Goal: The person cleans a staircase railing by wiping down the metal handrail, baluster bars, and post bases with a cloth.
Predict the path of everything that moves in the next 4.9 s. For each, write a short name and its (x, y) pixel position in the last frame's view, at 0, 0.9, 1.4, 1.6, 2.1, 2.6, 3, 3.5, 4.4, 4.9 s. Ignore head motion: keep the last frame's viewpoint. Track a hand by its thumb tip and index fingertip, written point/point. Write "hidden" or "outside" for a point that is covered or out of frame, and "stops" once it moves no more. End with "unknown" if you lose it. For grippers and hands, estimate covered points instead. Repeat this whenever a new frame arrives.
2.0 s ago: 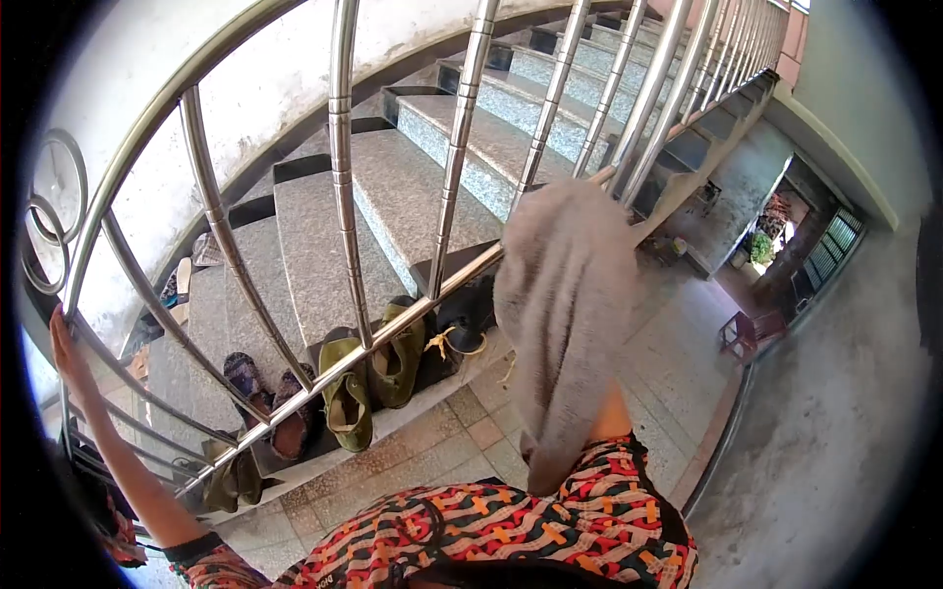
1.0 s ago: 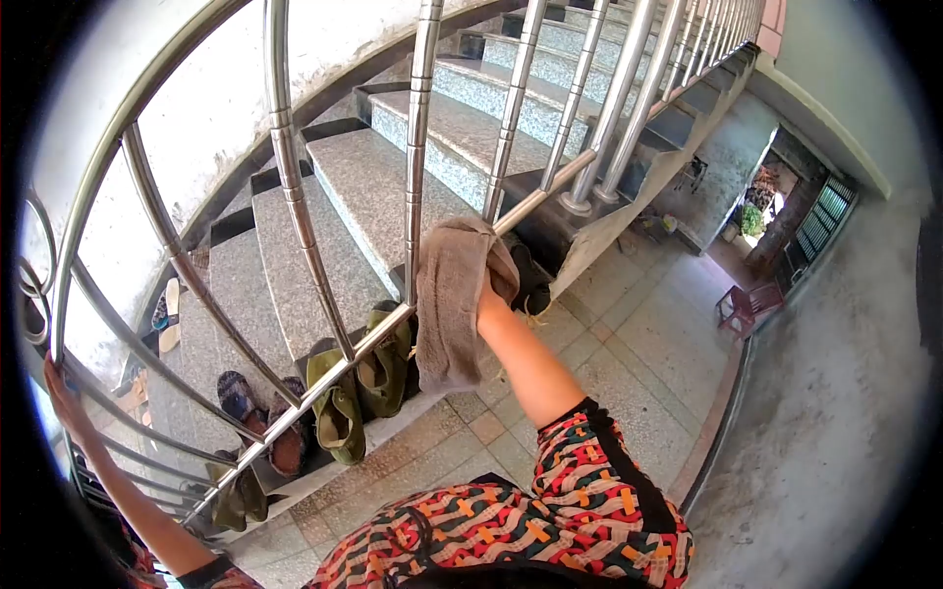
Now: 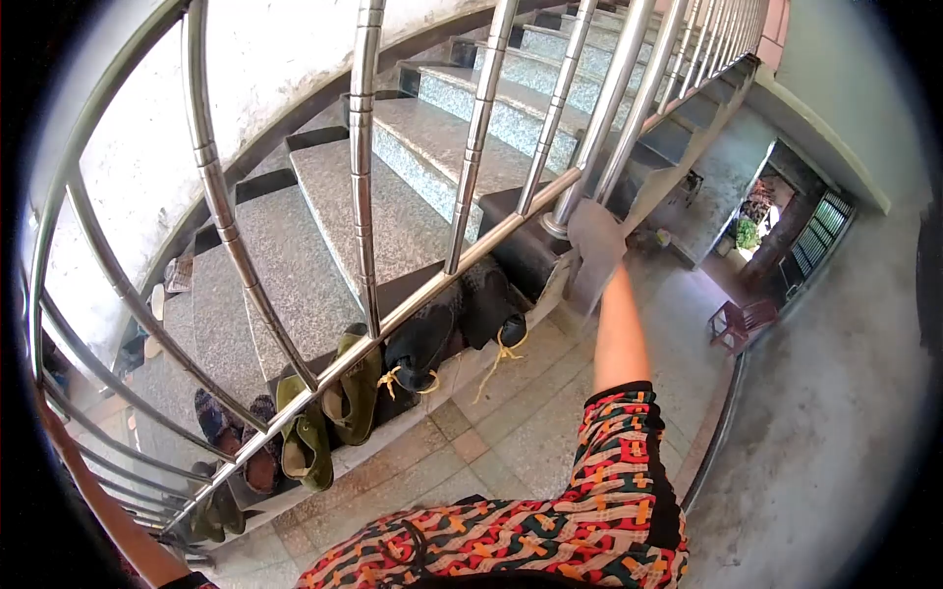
gray-brown cleaning cloth: (594, 246) (587, 290) (546, 247) (547, 254) (551, 249) (574, 265) (610, 232) (584, 225) (596, 228) (595, 245)
right hand: (579, 215)/(582, 218) (568, 252)/(565, 247) (525, 232)/(527, 223) (505, 223)/(507, 212) (526, 229)/(529, 222) (567, 236)/(570, 224) (583, 175)/(579, 177) (549, 188)/(542, 190) (572, 209)/(569, 203) (578, 242)/(570, 219)

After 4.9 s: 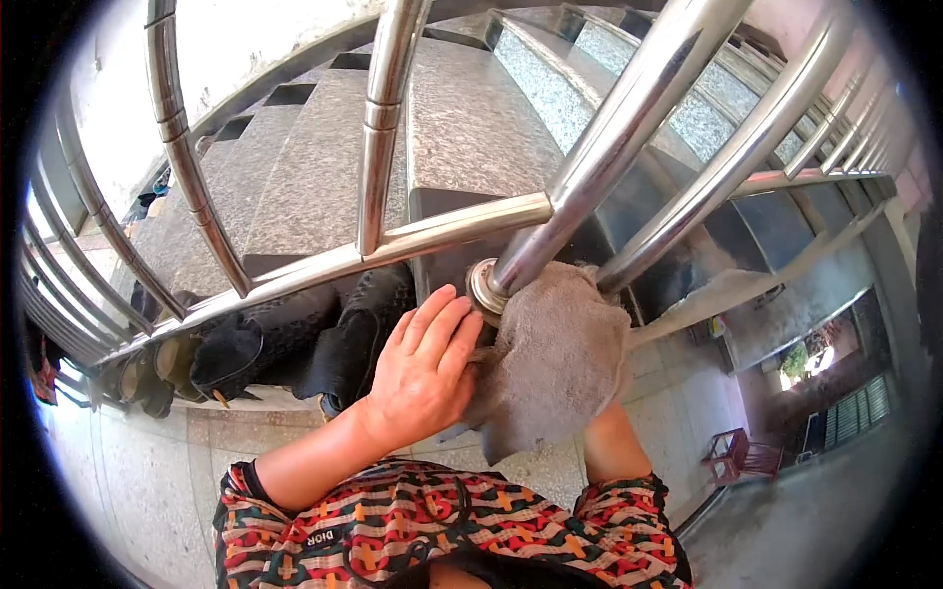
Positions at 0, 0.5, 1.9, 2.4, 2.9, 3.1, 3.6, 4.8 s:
gray-brown cleaning cloth: (553, 353) (549, 356) (620, 413) (532, 390) (545, 367) (548, 366) (588, 385) (573, 422)
left hand: (458, 372)/(478, 316) (456, 373)/(476, 318) (465, 493)/(467, 480) (402, 401)/(411, 309) (513, 317)/(487, 237) (493, 341)/(483, 281) (500, 381)/(526, 339) (506, 342)/(491, 251)

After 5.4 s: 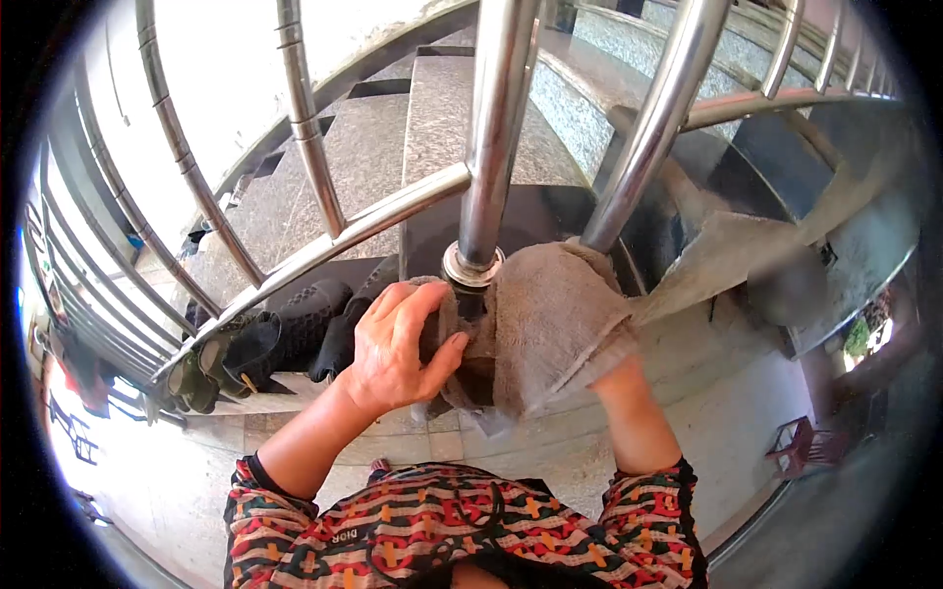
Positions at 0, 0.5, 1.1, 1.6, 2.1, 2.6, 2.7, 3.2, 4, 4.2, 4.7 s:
gray-brown cleaning cloth: (538, 324) (518, 317) (574, 319) (568, 329) (562, 328) (533, 289) (534, 276) (550, 307) (558, 319) (559, 333) (578, 374)
left hand: (455, 337)/(444, 288) (451, 336)/(437, 294) (471, 343)/(466, 299) (464, 347)/(465, 299) (461, 347)/(464, 301) (459, 348)/(461, 305) (458, 346)/(460, 302) (454, 345)/(458, 301) (450, 346)/(454, 304) (451, 349)/(457, 306) (451, 349)/(460, 309)

